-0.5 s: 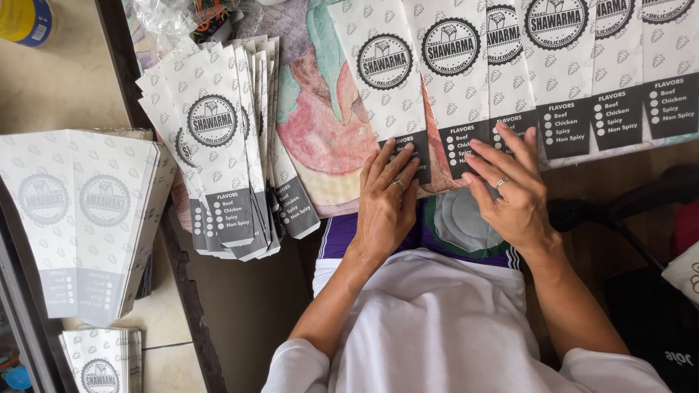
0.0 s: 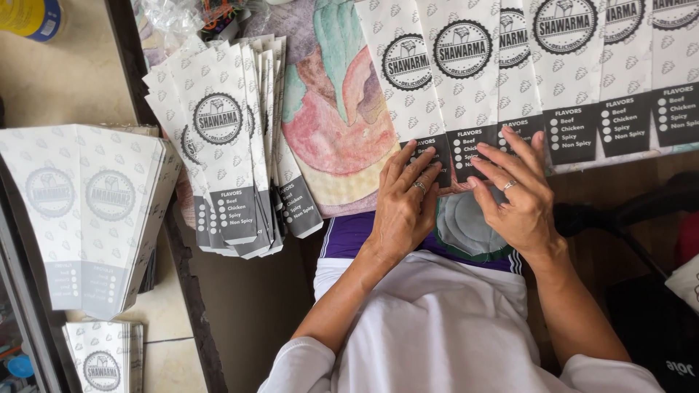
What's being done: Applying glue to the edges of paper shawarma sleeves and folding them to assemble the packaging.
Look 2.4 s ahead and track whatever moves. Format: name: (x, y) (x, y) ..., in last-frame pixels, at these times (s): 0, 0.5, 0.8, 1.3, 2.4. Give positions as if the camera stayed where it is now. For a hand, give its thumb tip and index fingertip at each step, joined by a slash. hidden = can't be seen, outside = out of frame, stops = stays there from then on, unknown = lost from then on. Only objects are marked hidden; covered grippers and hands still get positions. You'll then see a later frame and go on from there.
white and black shawarma paper sleeve: (223, 142) (224, 144) (251, 134) (368, 94) (361, 101)
left hand: (435, 181)/(441, 165) (252, 176)/(234, 170) (268, 164)/(270, 167) (386, 159)/(387, 138) (380, 195)/(378, 195)
right hand: (469, 174)/(472, 158) (461, 171)/(461, 164) (466, 171)/(466, 164) (469, 168)/(467, 163) (391, 190)/(397, 191)

